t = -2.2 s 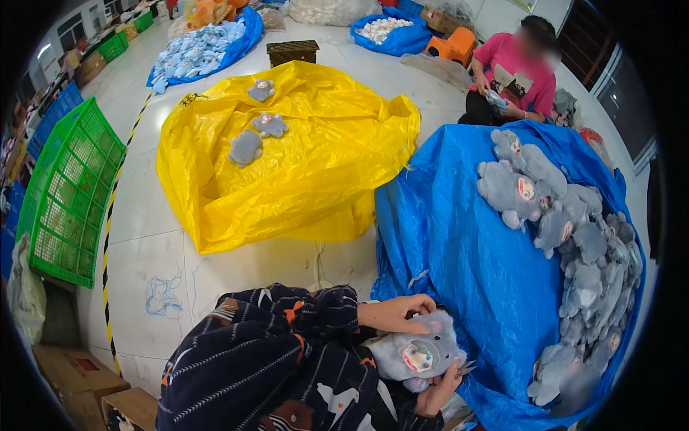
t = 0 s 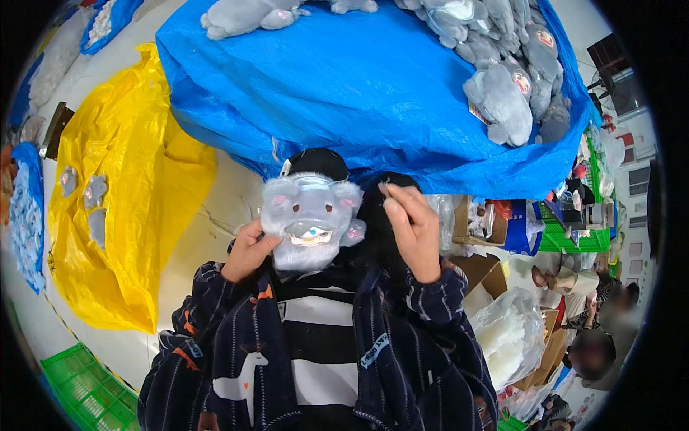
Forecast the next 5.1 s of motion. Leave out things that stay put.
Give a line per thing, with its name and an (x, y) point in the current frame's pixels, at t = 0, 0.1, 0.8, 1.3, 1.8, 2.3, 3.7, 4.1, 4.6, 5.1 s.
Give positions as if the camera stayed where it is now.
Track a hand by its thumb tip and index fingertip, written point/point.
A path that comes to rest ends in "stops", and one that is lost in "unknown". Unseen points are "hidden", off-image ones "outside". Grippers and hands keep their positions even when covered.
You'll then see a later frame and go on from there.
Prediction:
grey plush bear doll: (311, 221) (308, 219) (306, 216) (307, 215) (311, 212) (304, 211) (306, 205) stops
small metal thread snips: (384, 189) (379, 192) (345, 189) (379, 171) (362, 218) (367, 208) (301, 202) (295, 206) (308, 203) (310, 208)
left hand: (279, 238)/(285, 222) (276, 235)/(282, 220) (279, 229)/(286, 217) (280, 226)/(289, 215) (288, 225)/(292, 216) (260, 220)/(258, 218) (282, 215)/(292, 205) (289, 219)/(297, 212) (290, 220)/(297, 215) (286, 226)/(293, 224)
right hand: (375, 208)/(376, 192) (379, 207)/(380, 190) (346, 198)/(351, 180) (357, 180)/(359, 164) (344, 224)/(346, 217) (348, 218)/(349, 218) (305, 211)/(304, 185) (302, 215)/(298, 188) (315, 200)/(309, 189) (287, 210)/(293, 201)

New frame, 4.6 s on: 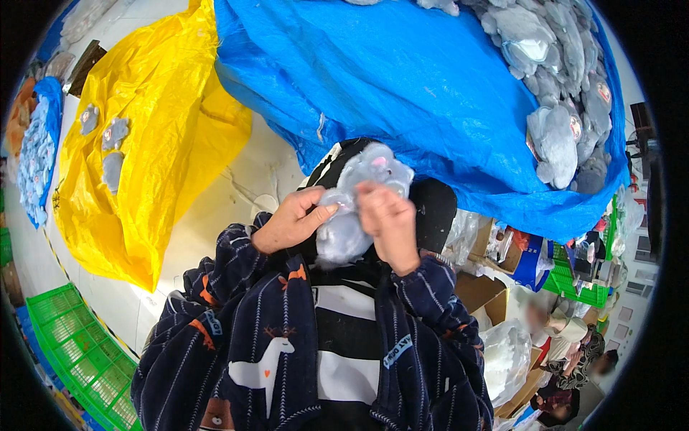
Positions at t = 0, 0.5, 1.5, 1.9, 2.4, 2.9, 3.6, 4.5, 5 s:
grey plush bear doll: (355, 201) (353, 199) (339, 188) (334, 183) stops
small metal thread snips: (360, 197) (357, 202) (401, 212) (390, 209) (388, 203) (387, 197) stops
left hand: (332, 208)/(339, 204) (326, 214)/(332, 213) (369, 226)/(369, 213) (369, 206)/(359, 200) (369, 203)/(358, 195) (368, 203)/(364, 193) stops
right hand: (368, 196)/(362, 182) (333, 198)/(341, 190) (385, 215)/(381, 217) (391, 219)/(399, 204) (385, 213)/(394, 196) (387, 205)/(395, 188) (391, 203)/(395, 184) (381, 193)/(388, 190) (381, 193)/(387, 193)

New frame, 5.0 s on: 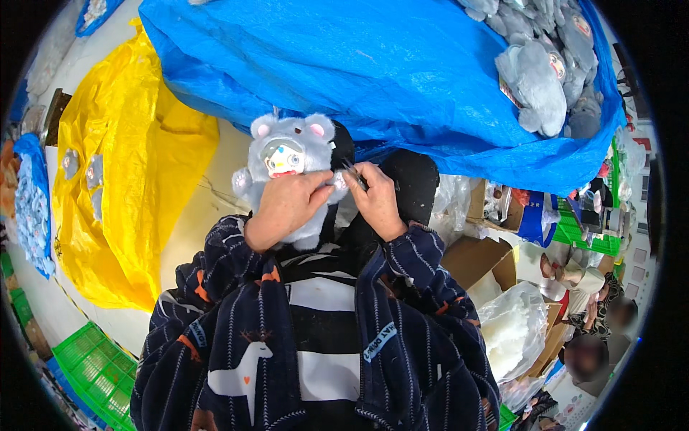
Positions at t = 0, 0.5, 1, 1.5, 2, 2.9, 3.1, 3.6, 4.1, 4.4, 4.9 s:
grey plush bear doll: (289, 173) (292, 174) (289, 175) (292, 173) (289, 172) (291, 172) (288, 169) (317, 169) (317, 155) (315, 154) (285, 161)
small metal thread snips: (353, 173) (359, 174) (423, 161) (363, 180) (393, 179) (399, 178) (359, 175) (370, 174) (372, 191) (380, 196) (357, 206)
left hand: (332, 189)/(327, 179) (332, 189)/(326, 182) (334, 188)/(323, 186) (335, 188)/(324, 184) (333, 184)/(324, 184) (335, 185)/(330, 178) (330, 184)/(330, 175) (297, 208)/(285, 192) (316, 212)/(323, 190) (307, 211)/(317, 174) (271, 180)/(281, 158)
right hand: (345, 175)/(352, 174) (354, 175)/(361, 169) (397, 162)/(392, 182) (358, 172)/(363, 174) (375, 177)/(378, 183) (375, 175)/(376, 176) (340, 181)/(345, 180) (361, 178)/(360, 179) (350, 203)/(353, 191) (350, 209)/(357, 181) (339, 214)/(338, 191)

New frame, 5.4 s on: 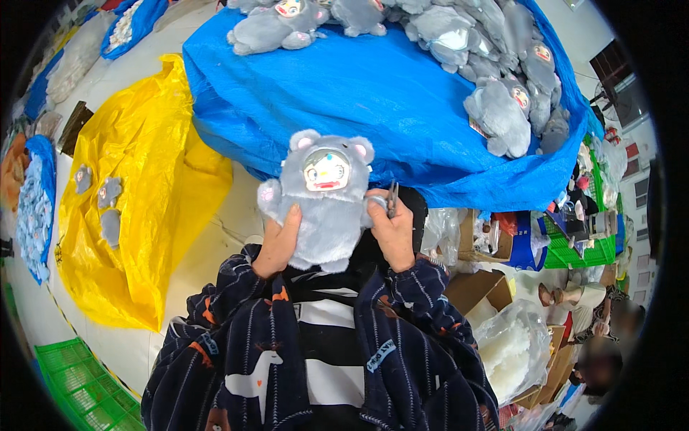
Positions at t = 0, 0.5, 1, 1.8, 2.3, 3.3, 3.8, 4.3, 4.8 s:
grey plush bear doll: (323, 200) (329, 175) (312, 187) (335, 207) (521, 246) hidden hidden hidden hidden
small metal thread snips: (392, 199) (381, 222) (387, 223) hidden hidden (615, 312) (580, 297) (519, 272) (429, 237)
grey plush bear doll: (500, 115) (500, 115) (500, 115) (500, 115) (500, 115) (500, 115) (500, 115) (515, 109) (384, 222)
left hand: (297, 208)/(299, 193) (321, 203)/(321, 189) (291, 191)/(298, 180) (302, 207)/(309, 192) (387, 204)/(389, 203) (362, 216)/(360, 219) (359, 208)/(358, 210) (357, 206)/(357, 209) (366, 244)/(369, 196)
right hand: (369, 203)/(366, 197) (356, 229)/(354, 237) (368, 223)/(373, 208) (371, 224)/(377, 203) (510, 284)/(515, 276) (618, 297)/(610, 293) (522, 163)/(529, 155) (501, 112)/(507, 104) (405, 235)/(416, 221)

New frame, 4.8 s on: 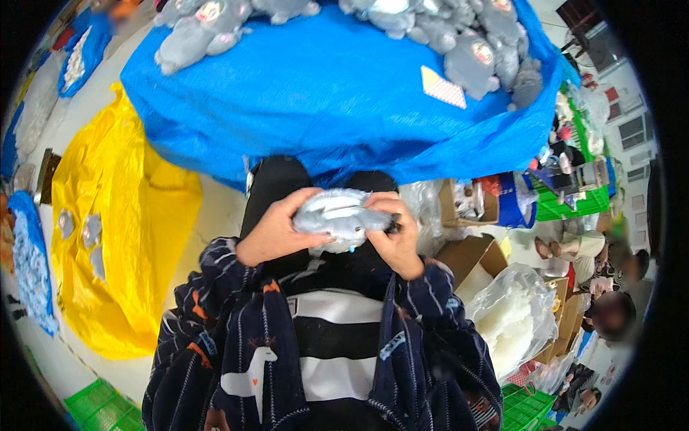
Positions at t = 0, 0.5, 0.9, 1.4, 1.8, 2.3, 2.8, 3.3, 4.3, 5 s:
small metal thread snips: (393, 224) (379, 258) (389, 230) (366, 249) (362, 241) (369, 240) (356, 264) (371, 255) (376, 264) (443, 196)
grey plush bear doll: (340, 217) (335, 235) (339, 243) (354, 206) (360, 201) (360, 202) (356, 226) (354, 214) (352, 226) (355, 226)
left hand: (326, 243)/(322, 192) (322, 253)/(317, 221) (322, 263)/(325, 231) (343, 237)/(353, 201) (347, 228)/(358, 198) (351, 226)/(355, 208) (330, 237)/(324, 230) (344, 255)/(349, 233) (351, 248)/(345, 245) (348, 239)/(344, 239)
right hand: (367, 226)/(374, 210) (360, 253)/(364, 238) (367, 236)/(369, 226) (367, 249)/(364, 234) (365, 236)/(366, 224) (376, 235)/(379, 226) (361, 257)/(366, 247) (357, 251)/(365, 244) (365, 259)/(367, 250) (423, 191)/(428, 180)

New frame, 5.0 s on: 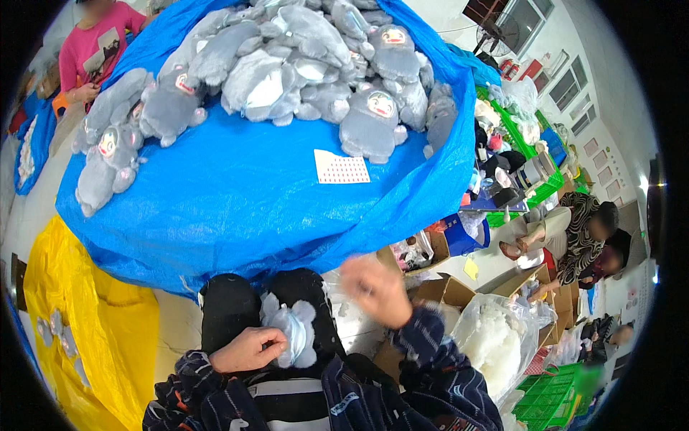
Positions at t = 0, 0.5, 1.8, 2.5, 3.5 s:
small metal thread snips: (364, 289) (370, 169) (341, 194) (338, 195) (352, 200)
sheet of red stickers: (341, 168) (338, 169) (321, 168) (323, 172) (330, 170)
left hand: (285, 344)/(283, 344) (303, 190)/(297, 177) (320, 187)/(320, 173) (315, 192)/(317, 181) (317, 193)/(319, 187)
right hand: (343, 290)/(344, 279) (350, 170)/(355, 163) (329, 195)/(333, 183) (327, 194)/(329, 182) (337, 194)/(337, 191)

